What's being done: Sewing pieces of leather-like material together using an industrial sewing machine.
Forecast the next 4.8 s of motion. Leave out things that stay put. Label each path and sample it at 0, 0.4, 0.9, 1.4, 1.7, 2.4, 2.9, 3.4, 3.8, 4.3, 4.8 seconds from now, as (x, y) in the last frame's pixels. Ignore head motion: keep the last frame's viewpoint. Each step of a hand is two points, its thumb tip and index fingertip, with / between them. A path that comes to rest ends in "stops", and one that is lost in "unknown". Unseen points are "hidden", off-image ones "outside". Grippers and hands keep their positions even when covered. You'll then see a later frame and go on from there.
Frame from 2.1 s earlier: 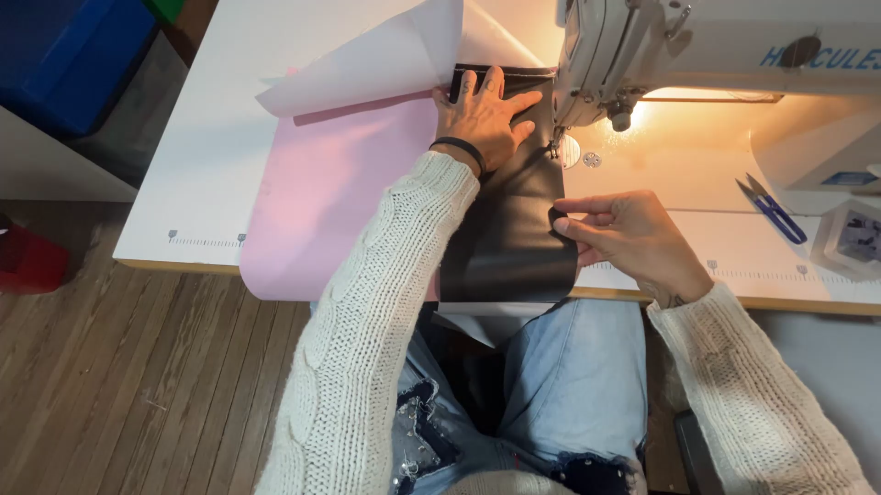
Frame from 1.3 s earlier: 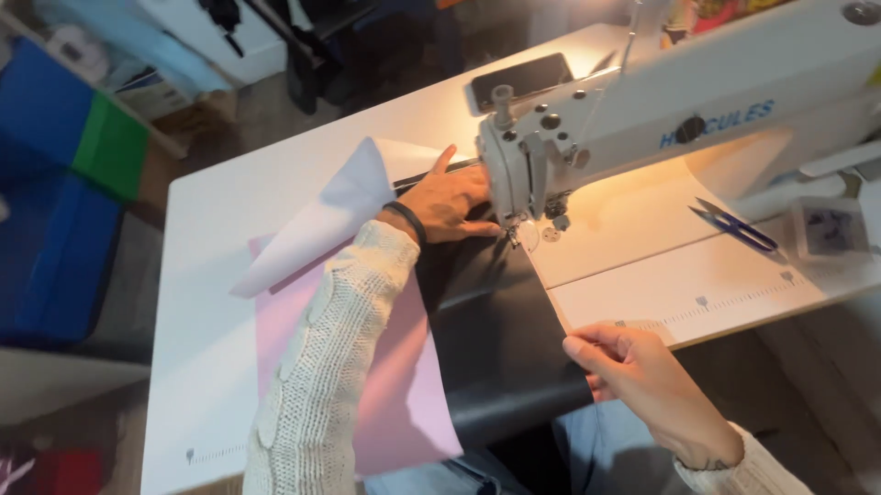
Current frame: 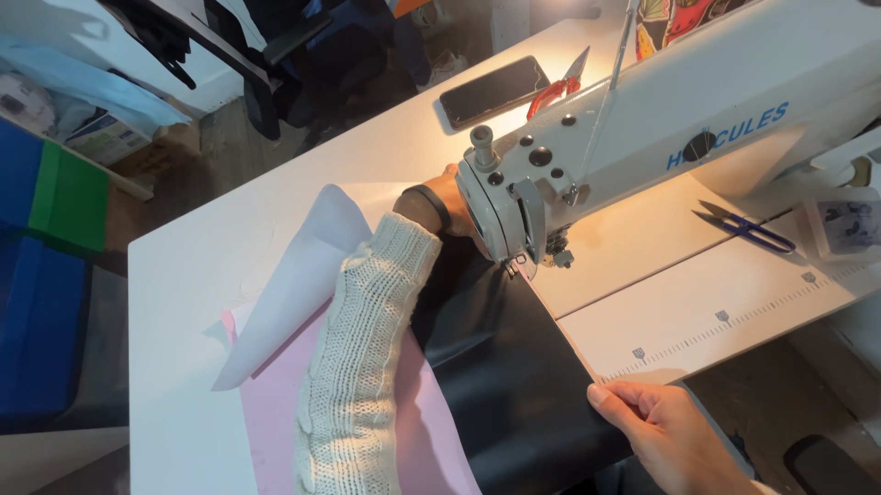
black, white and pink leather-like piece: (475, 344) (469, 342) (463, 349) (464, 356) (465, 359) (464, 350) (471, 347) (469, 345) (464, 346) (460, 353) (457, 354)
left hand: (463, 283)/(474, 243) (471, 281)/(479, 240) (476, 265)/(483, 211) (490, 230)/(489, 216) (485, 249)/(485, 213) (476, 293)/(486, 218) (470, 288)/(482, 219) (475, 282)/(489, 212) (479, 272)/(494, 204) (484, 256)/(490, 198) (420, 425)/(385, 364)
right hand: (599, 399)/(604, 439) (584, 410)/(579, 419) (585, 417)/(578, 437) (579, 417)/(578, 442) (582, 412)/(575, 429) (540, 396)/(556, 419) (556, 389)/(577, 420) (561, 389)/(581, 422) (554, 385)/(579, 417) (560, 385)/(575, 412) (564, 427)/(569, 436)

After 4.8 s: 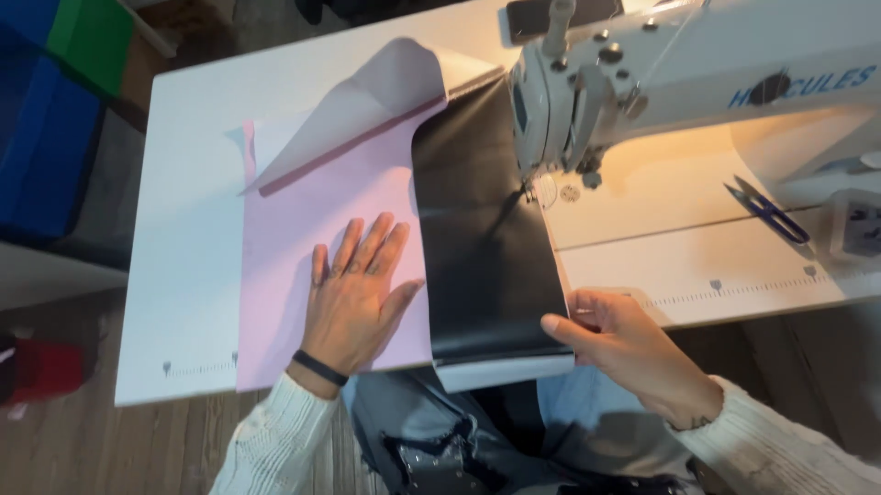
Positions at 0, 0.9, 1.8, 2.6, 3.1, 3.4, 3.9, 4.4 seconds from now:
black, white and pink leather-like piece: (472, 234) (467, 228) (481, 230) (475, 241) (488, 257) (491, 230) (487, 221) (479, 227)
left hand: (421, 285)/(400, 228) (488, 289)/(494, 243) (520, 308)/(521, 259) (513, 312)/(514, 266) (504, 188)/(518, 181) (509, 140)/(533, 109) (526, 107)/(499, 78) (479, 122)/(500, 58)
right hand: (550, 324)/(552, 335) (575, 371)/(565, 385) (577, 348)/(574, 351) (579, 388)/(572, 387) (579, 393)/(563, 397) (580, 386)/(560, 393) (578, 388)/(567, 396) (580, 398)/(570, 399)

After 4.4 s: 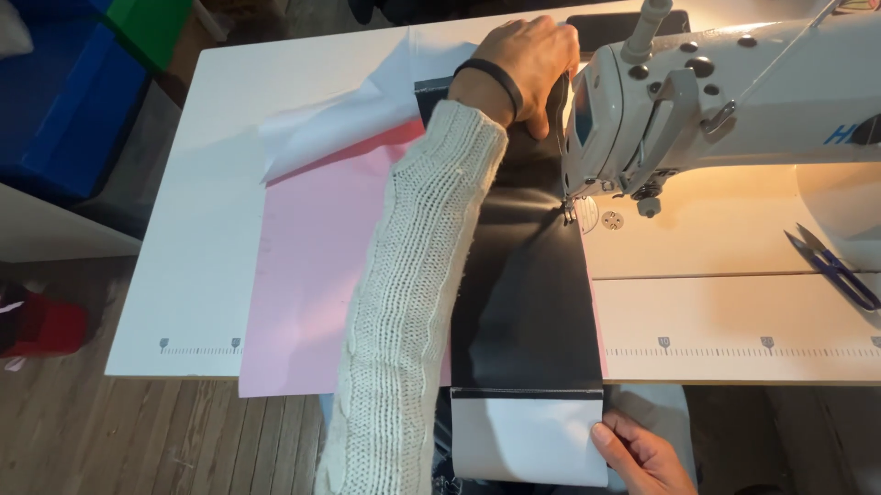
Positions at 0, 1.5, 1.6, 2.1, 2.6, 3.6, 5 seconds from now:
black, white and pink leather-like piece: (516, 241) (520, 253) (519, 252) (519, 247) (518, 227) (508, 205) (498, 181)
left hand: (532, 133)/(564, 69) (554, 125)/(555, 112) (549, 122)/(549, 111) (559, 120)/(553, 106) (559, 104)/(558, 83) (547, 91)/(556, 70) (527, 67)/(531, 50)
right hand: (600, 435)/(587, 434) (597, 455)/(581, 477) (598, 455)/(583, 477) (598, 449)/(583, 468) (594, 429)/(584, 446) (576, 433)/(571, 439) (611, 422)/(600, 428)

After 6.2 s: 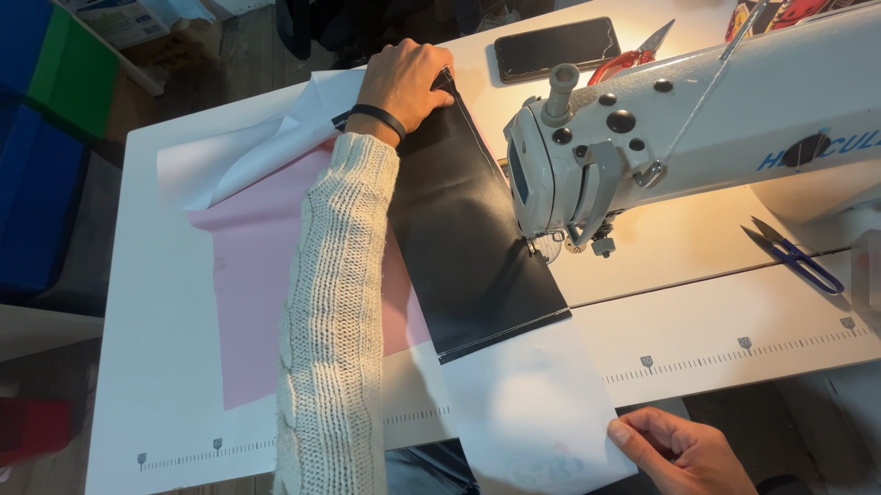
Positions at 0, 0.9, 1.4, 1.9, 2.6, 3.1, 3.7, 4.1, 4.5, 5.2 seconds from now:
black, white and pink leather-like piece: (452, 220) (442, 213) (445, 209) (449, 197) (455, 191) (455, 197) (460, 195) (460, 192) (459, 185) (450, 202)
left hand: (445, 98)/(444, 75) (427, 95)/(425, 76) (441, 84)/(440, 63) (450, 73)/(455, 58) (452, 62)/(457, 54) (460, 60)/(464, 57) (465, 58)/(469, 51) (467, 56)/(471, 48) (466, 49)/(471, 46) (420, 68)/(422, 69)
right hand: (621, 439)/(608, 437) (628, 432)/(618, 427) (615, 455)/(607, 453) (579, 469)/(572, 464) (523, 470)/(523, 473) (574, 460)/(563, 457) (578, 463)/(570, 460) (581, 458)/(571, 452) (555, 452)/(547, 454) (626, 468)/(605, 455)

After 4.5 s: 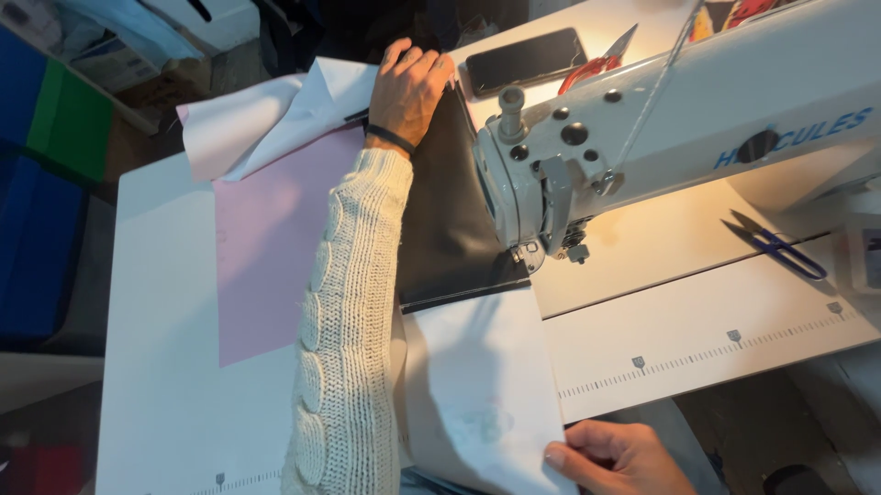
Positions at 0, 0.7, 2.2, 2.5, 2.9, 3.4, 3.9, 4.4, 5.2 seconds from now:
black, white and pink leather-like piece: (443, 198) (435, 215) (435, 249) (426, 286) (335, 400) (300, 388) (301, 387) (327, 379) outside
left hand: (440, 68)/(444, 65) (397, 90)/(399, 90) (393, 128)/(393, 123) (366, 174)/(364, 173) (250, 321)/(253, 328) (224, 296)/(205, 291) (229, 300)/(213, 296) (222, 300)/(219, 294) outside
right hand: (560, 454)/(552, 457) (630, 464)/(609, 454) outside (645, 434)/(638, 367) (550, 471)/(514, 433) (411, 376)/(429, 374) (384, 344)/(401, 356) (348, 280)/(307, 260) (756, 314)/(741, 277)

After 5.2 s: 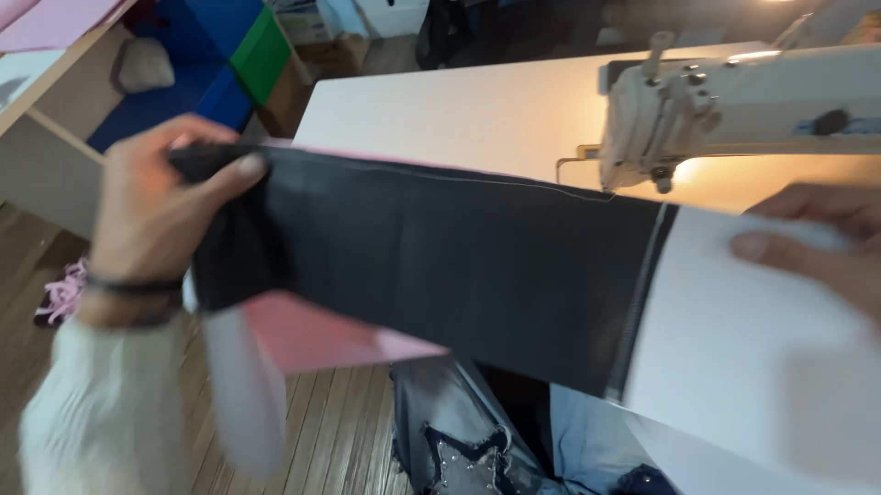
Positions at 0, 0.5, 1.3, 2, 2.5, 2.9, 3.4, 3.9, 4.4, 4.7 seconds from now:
black, white and pink leather-like piece: (427, 261) (460, 327) (424, 292) (417, 306) (419, 307) (423, 297) (426, 295) stops
left hand: (253, 173)/(239, 151) (373, 300)/(347, 271) (527, 262)/(542, 249) (524, 270)/(536, 262) (516, 273)/(531, 255) (540, 261)/(548, 255) (541, 257)/(552, 251) (539, 256)/(548, 243) (558, 285)/(556, 271) (554, 286)/(548, 282)
right hand: (746, 257)/(743, 230) (599, 311)/(588, 316) (589, 291)/(581, 287) (602, 289)/(585, 291) (575, 291)/(562, 280) (582, 294)/(581, 293) (591, 299)/(573, 307) (572, 290)/(560, 283) (592, 294)/(584, 288) (579, 294)/(574, 293)

